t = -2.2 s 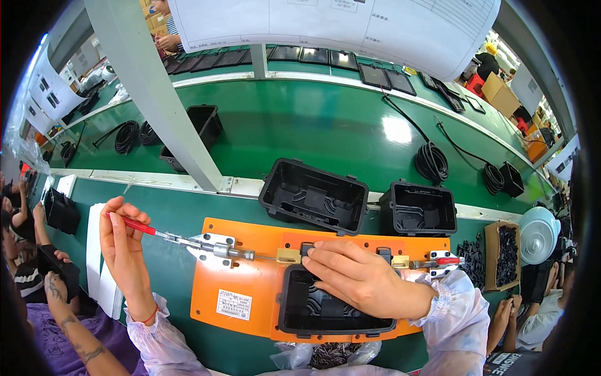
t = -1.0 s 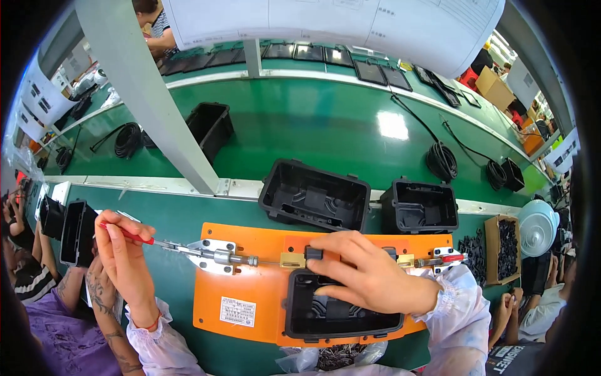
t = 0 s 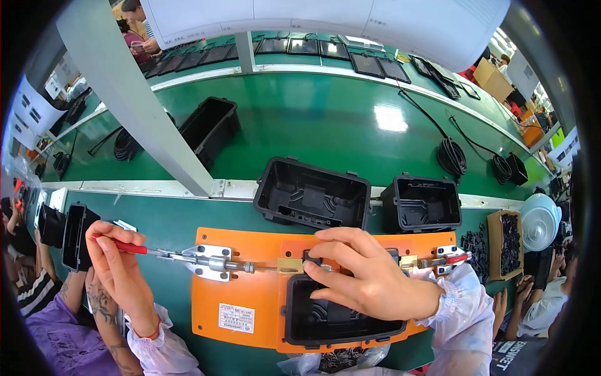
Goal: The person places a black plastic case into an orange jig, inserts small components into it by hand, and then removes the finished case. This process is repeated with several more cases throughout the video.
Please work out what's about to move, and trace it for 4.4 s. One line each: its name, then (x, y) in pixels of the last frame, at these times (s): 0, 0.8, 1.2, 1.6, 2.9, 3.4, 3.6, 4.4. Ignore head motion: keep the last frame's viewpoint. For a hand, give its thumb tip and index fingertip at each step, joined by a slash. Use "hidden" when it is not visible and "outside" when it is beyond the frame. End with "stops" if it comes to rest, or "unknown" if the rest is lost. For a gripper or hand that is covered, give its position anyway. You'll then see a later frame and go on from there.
red-handled toggle clamp lever: (126, 246) (125, 240) (125, 241) (128, 242) (126, 246) (187, 253) (211, 254) (224, 256)
small black plastic latch: (312, 257) (309, 253) (310, 254) (312, 254) (311, 253) (321, 248) (290, 249) (292, 248)
left hand: (99, 239)/(106, 223) (98, 231)/(108, 215) (99, 229)/(109, 214) (105, 231)/(113, 216) (99, 237)/(109, 222) (258, 255)/(266, 233) (208, 251)/(207, 225) (217, 251)/(222, 242)
right hand: (324, 298)/(315, 267) (321, 288)/(315, 264) (319, 291)/(312, 268) (317, 289)/(312, 259) (323, 294)/(316, 273) (327, 285)/(320, 261) (300, 290)/(292, 260) (413, 261)/(417, 251)

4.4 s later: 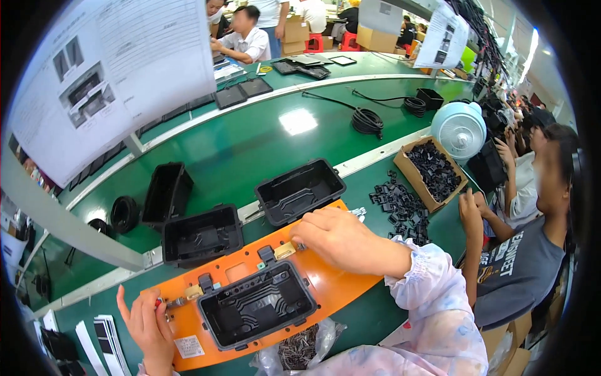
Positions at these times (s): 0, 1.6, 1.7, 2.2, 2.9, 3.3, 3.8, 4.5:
black plastic case: (256, 305) (252, 308) (257, 289) (257, 151) (284, 145) stops
black plastic case: (167, 195) (184, 182) (184, 183) (167, 230) (246, 308) (258, 300) (256, 306) (256, 306)
red-handled toggle clamp lever: (158, 304) (111, 324) stops
small black plastic latch: (206, 281) (193, 266) (201, 243) hidden hidden hidden hidden hidden
left hand: (155, 303)/(154, 295) (195, 196)/(187, 195) (192, 194)/(185, 195) (173, 285)/(163, 267) (243, 348)/(241, 335) (254, 349)/(244, 322) stops
right hand: (302, 248)/(301, 238) (294, 330)/(274, 323) (302, 315)/(282, 309) (267, 144)/(263, 136) (382, 162)/(377, 151) (374, 246)/(380, 238) (385, 240)/(391, 233) (397, 223)/(392, 218)

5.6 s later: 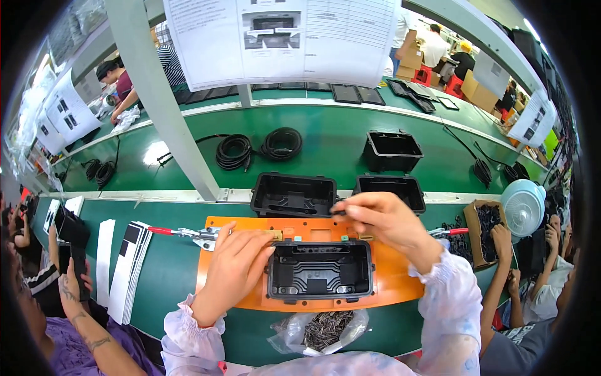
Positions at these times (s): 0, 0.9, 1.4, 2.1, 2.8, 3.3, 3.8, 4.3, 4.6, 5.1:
small black plastic latch: (338, 211) (290, 235) (288, 229) stops
small black plastic latch: hidden hidden hidden (361, 214) (353, 227) (358, 229) (356, 231) stops
left hand: (269, 252)/(270, 237) (277, 257)/(280, 242) (279, 267)/(291, 245) (273, 260)/(293, 245) (276, 262)/(292, 241) (332, 255)/(352, 237) (332, 252)/(345, 235) (340, 260)/(353, 243) (340, 263)/(356, 245) (332, 260)/(353, 233)
right hand: (347, 212)/(337, 208) (303, 240)/(298, 233) (303, 241)/(297, 233) (363, 222)/(348, 214) (366, 235)/(365, 226) (373, 238)/(371, 231) (361, 235)/(361, 228) (358, 233)/(359, 227) (370, 226)/(369, 217) (325, 350)/(322, 342)

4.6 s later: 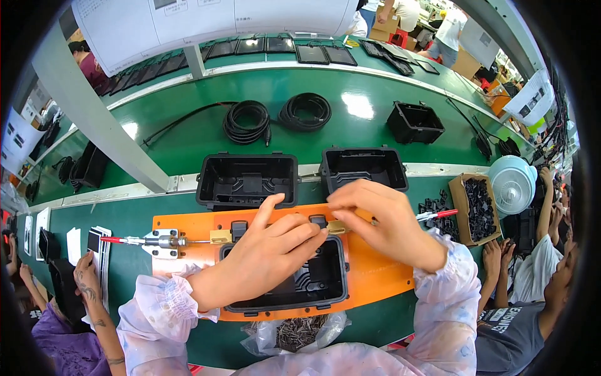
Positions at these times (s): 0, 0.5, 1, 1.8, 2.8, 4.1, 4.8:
red-handled toggle clamp lever: (447, 213) (447, 213) (447, 213) (447, 213) (447, 213) (409, 175) (396, 219)
left hand: (306, 257)/(323, 236) (296, 256)/(318, 225) (230, 254)/(246, 236) (185, 240)/(193, 218) (291, 253)/(300, 243) (301, 261)/(323, 242) (107, 226)/(89, 215)
right hand: (339, 216)/(337, 205) (302, 345)/(298, 338) (292, 349)/(286, 345) (244, 258)/(226, 240) (344, 239)/(333, 229) (400, 176)/(396, 168) (274, 262)/(248, 238)

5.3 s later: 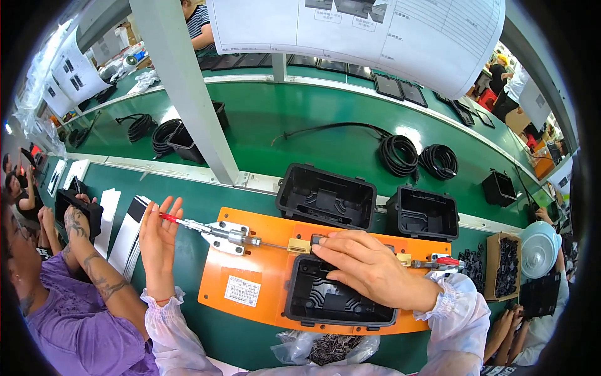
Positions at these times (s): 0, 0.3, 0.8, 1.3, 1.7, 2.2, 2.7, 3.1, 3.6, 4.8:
black plastic case: (341, 293) (341, 293) (341, 293) (341, 293) (341, 293) (341, 293) (346, 289) (419, 149) (365, 144) (409, 157)
black plastic case: (326, 196) (326, 196) (326, 196) (326, 196) (326, 196) (326, 196) (328, 195) (326, 189) (358, 242) (361, 285)
red-handled toggle clamp lever: (167, 217) (152, 206) (157, 206) (161, 205) (165, 205) (163, 210) (162, 215) stops
red-handled toggle clamp lever: (448, 261) (448, 261) (448, 261) (448, 261) (494, 251) (483, 265) stops
left hand: (151, 205)/(155, 197) (128, 197)/(135, 176) (244, 237)/(252, 220) (239, 224)/(248, 210) (139, 180)/(143, 162) (200, 188)/(196, 167) (317, 219)/(327, 207) (314, 204)/(322, 190) (308, 272)/(335, 252) (305, 259)/(335, 233)
right hand: (332, 280)/(319, 252) (330, 280)/(318, 255) (311, 276)/(302, 250) (336, 278)/(343, 239) (489, 239)/(498, 230) (422, 302)/(430, 285) (346, 327)/(344, 315) (429, 166)/(432, 155) (377, 156)/(368, 142) (367, 324)/(371, 317)

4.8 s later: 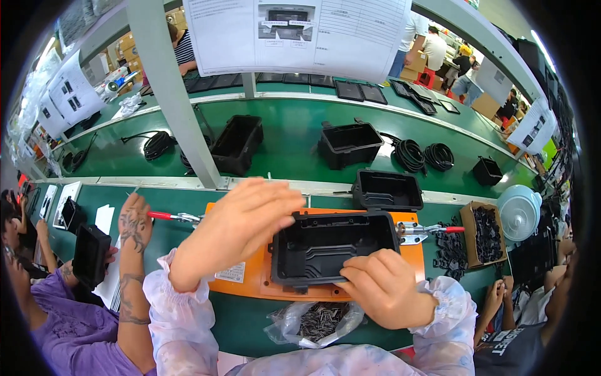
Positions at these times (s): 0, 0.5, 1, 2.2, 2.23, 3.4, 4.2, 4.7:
black plastic case: (335, 248) (323, 240) (318, 254) (324, 258) stops
black plastic case: (237, 144) (237, 144) (237, 144) (237, 144) (237, 144) (310, 180) stops
small black plastic latch: hidden hidden hidden (393, 235) (379, 230) (292, 218) (299, 217) hidden
small black plastic latch: hidden hidden hidden (411, 254) (402, 250) (325, 240) (332, 236) (360, 221)
left hand: (283, 226)/(302, 200) (298, 293)/(306, 275) (301, 311)/(308, 278) (295, 279)/(299, 258) (293, 262)/(296, 243) (292, 192)/(296, 186) (285, 236)/(298, 224) (281, 236)/(299, 214)
right hand: (348, 285)/(347, 271) (371, 287)/(375, 267) (431, 264)/(439, 262) (392, 229)/(386, 223) (384, 224)/(376, 219) (293, 214)/(297, 216) (305, 210)/(308, 204) (348, 182)/(341, 187)

